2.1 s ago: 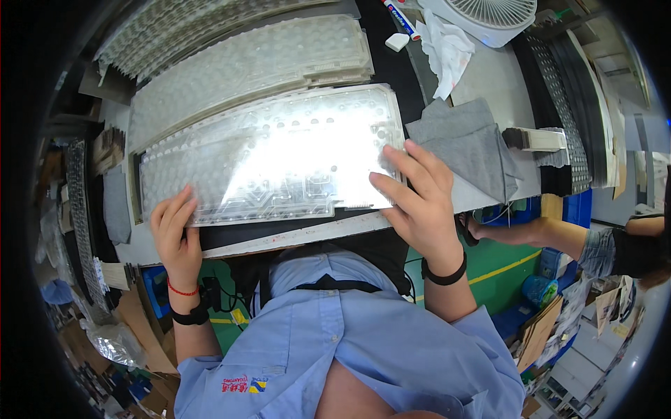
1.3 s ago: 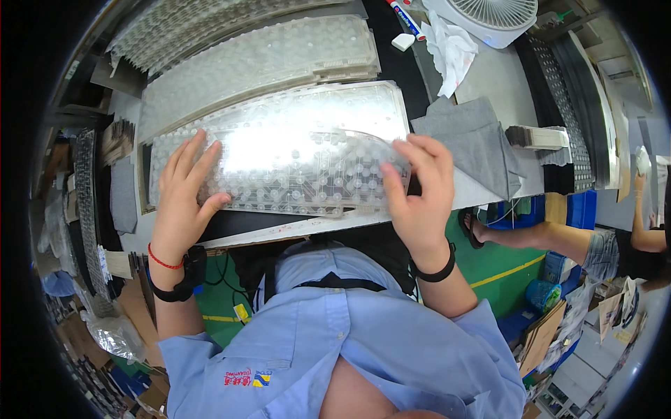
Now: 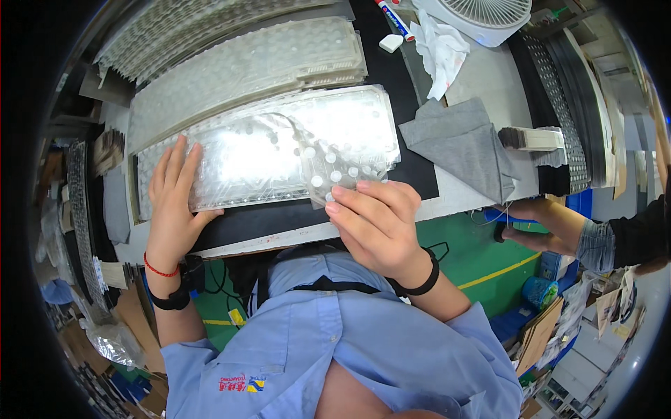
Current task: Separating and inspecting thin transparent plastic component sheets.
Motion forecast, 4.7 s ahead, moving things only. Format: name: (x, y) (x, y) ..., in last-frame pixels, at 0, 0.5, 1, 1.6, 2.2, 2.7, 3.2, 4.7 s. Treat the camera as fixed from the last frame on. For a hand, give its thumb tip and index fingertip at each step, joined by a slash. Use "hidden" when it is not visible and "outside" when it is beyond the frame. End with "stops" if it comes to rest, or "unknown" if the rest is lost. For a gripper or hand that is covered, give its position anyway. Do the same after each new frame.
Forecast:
transparent dotted membrane sheet: (275, 159) (278, 185) (278, 205) (272, 186) (265, 169) (260, 148) (255, 158) (231, 153)
transparent dotted membrane sheet: hidden hidden hidden (260, 236) (260, 236) (260, 236) (278, 237) (242, 243)
left hand: (209, 213)/(198, 148) (210, 233)/(201, 163) (208, 240)/(204, 180) (135, 220)/(133, 202) (146, 170)/(139, 156) (222, 248)/(204, 193) (249, 269)/(244, 249) (157, 195)/(142, 174)
right hand: (343, 218)/(330, 205) (355, 238)/(403, 168) (392, 212)/(392, 183) (414, 176)/(413, 159) (390, 166)/(379, 157) (397, 130)/(398, 107) (351, 188)/(364, 137) (382, 111)/(391, 96)

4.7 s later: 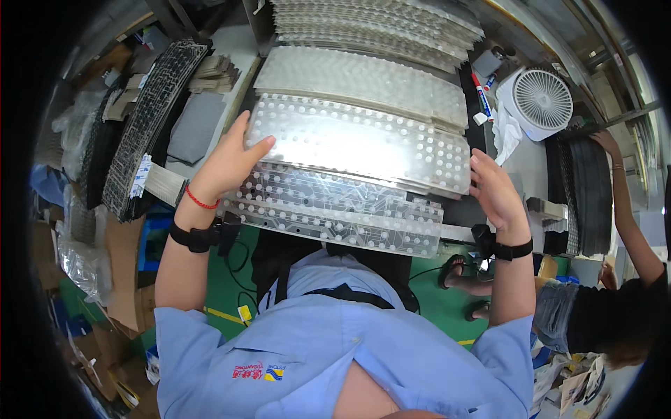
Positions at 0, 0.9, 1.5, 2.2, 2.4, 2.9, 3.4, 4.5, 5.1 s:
bunch of transparent dotted membrane sheets: hidden (360, 87) (372, 90) (368, 71) (366, 102) (354, 159) (352, 163) (354, 175) (360, 172)
left hand: (266, 138)/(246, 114) (265, 57)/(256, 69) (283, 72)/(276, 79) (243, 49)/(252, 38) (226, 63)/(229, 57) (221, 121)/(231, 96) (305, 192)/(325, 153) (285, 190)/(307, 167) (290, 181)/(313, 161)
right hand: (475, 159)/(469, 154) (474, 99)/(465, 107) (457, 105)/(454, 107) (467, 115)/(470, 101) (479, 144)/(479, 129) (467, 193)/(460, 165) (453, 198)/(470, 159) (432, 228)/(428, 214) (457, 215)/(446, 186)

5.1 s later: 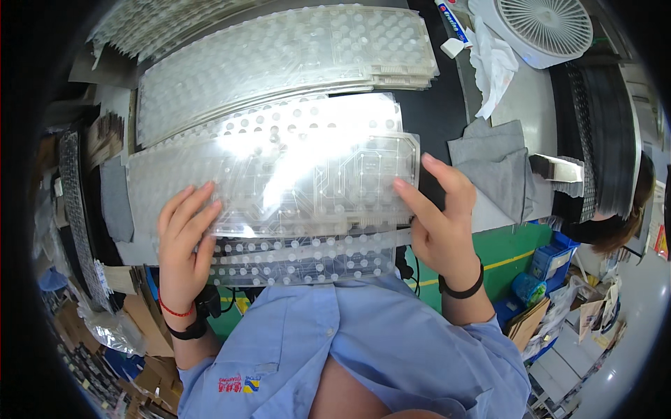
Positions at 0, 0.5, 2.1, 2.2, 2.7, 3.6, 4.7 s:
left hand: (204, 237)/(215, 206) (186, 226)/(196, 196) (248, 245)/(229, 175) (250, 245)/(228, 173) (252, 243)/(225, 173) (242, 234)/(222, 171) (238, 227)/(223, 168)
right hand: (425, 211)/(398, 185) (411, 206)/(402, 190) (385, 211)/(413, 177) (390, 214)/(413, 189) (387, 218)/(412, 185) (378, 224)/(417, 172) (343, 284)/(331, 285)

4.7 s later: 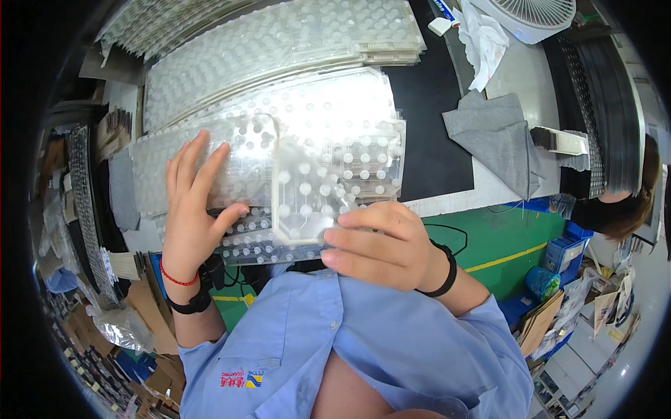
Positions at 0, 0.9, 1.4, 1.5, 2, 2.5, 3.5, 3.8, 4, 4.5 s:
bunch of transparent dotted membrane sheets: (267, 168) (272, 173) (275, 163) (271, 163) (242, 157) (204, 166) (190, 164) (190, 166) (193, 170) (201, 178)
left hand: (239, 208)/(224, 149) (233, 228)/(223, 158) (226, 215)/(221, 154) (225, 215)/(222, 152) (237, 209)/(212, 152) (228, 189)/(286, 169) (243, 192)/(265, 151) (243, 192)/(274, 153) (237, 186)/(273, 149) (229, 193)/(271, 151)
right hand: (340, 256)/(324, 252) (362, 230)/(352, 217) (382, 189)/(379, 169) (382, 192)/(375, 180) (398, 161)/(392, 149) (367, 195)/(377, 169) (316, 220)/(297, 215) (313, 244)/(298, 242) (304, 257)/(292, 257) (303, 290)/(293, 293)

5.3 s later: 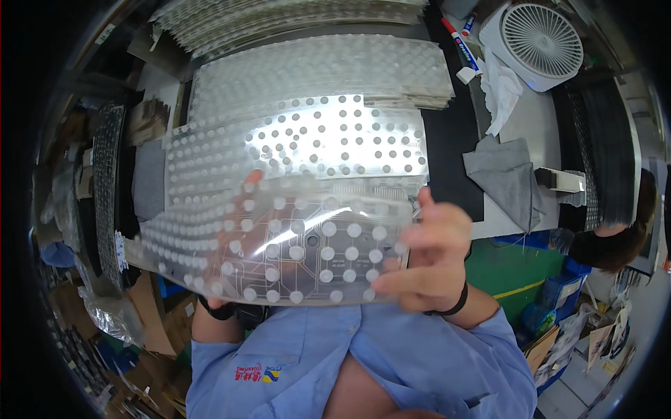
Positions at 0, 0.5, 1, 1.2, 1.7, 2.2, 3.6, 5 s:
bunch of transparent dotted membrane sheets: (283, 243) (298, 189) (302, 187) (303, 187) (305, 190) (304, 196) (285, 254) (307, 144)
left hand: (218, 238)/(249, 197) (242, 251)/(238, 173) (244, 241)/(232, 176) (241, 246)/(230, 180) (237, 252)/(224, 183) unknown
right hand: (383, 264)/(374, 277) (433, 185)/(419, 156) (410, 184)/(414, 145) (413, 183)/(415, 145) (420, 181)/(414, 148) (417, 177)/(406, 175) (422, 259)/(419, 247) (434, 166)/(432, 125)

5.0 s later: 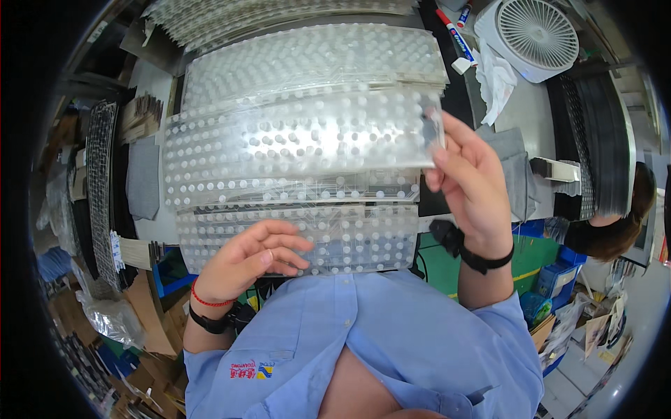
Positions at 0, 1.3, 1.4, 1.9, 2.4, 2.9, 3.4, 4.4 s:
bunch of transparent dotted membrane sheets: (304, 134) (304, 170) (304, 172) (290, 173) (250, 182) (262, 181) (262, 186) (281, 247)
left hand: (269, 251)/(291, 228) (190, 207)/(200, 182) (190, 206)/(198, 182) (185, 208)/(185, 182) (157, 238)/(157, 208) (210, 210)/(188, 170) (205, 213)/(182, 174) (187, 279)/(167, 254)
right hand: (433, 154)/(429, 114) (436, 178)/(428, 182) (434, 178)/(428, 183) (422, 173)/(415, 180) (379, 150)/(370, 153) (371, 136)/(356, 154) (345, 144)/(341, 158) (396, 223)/(411, 238)

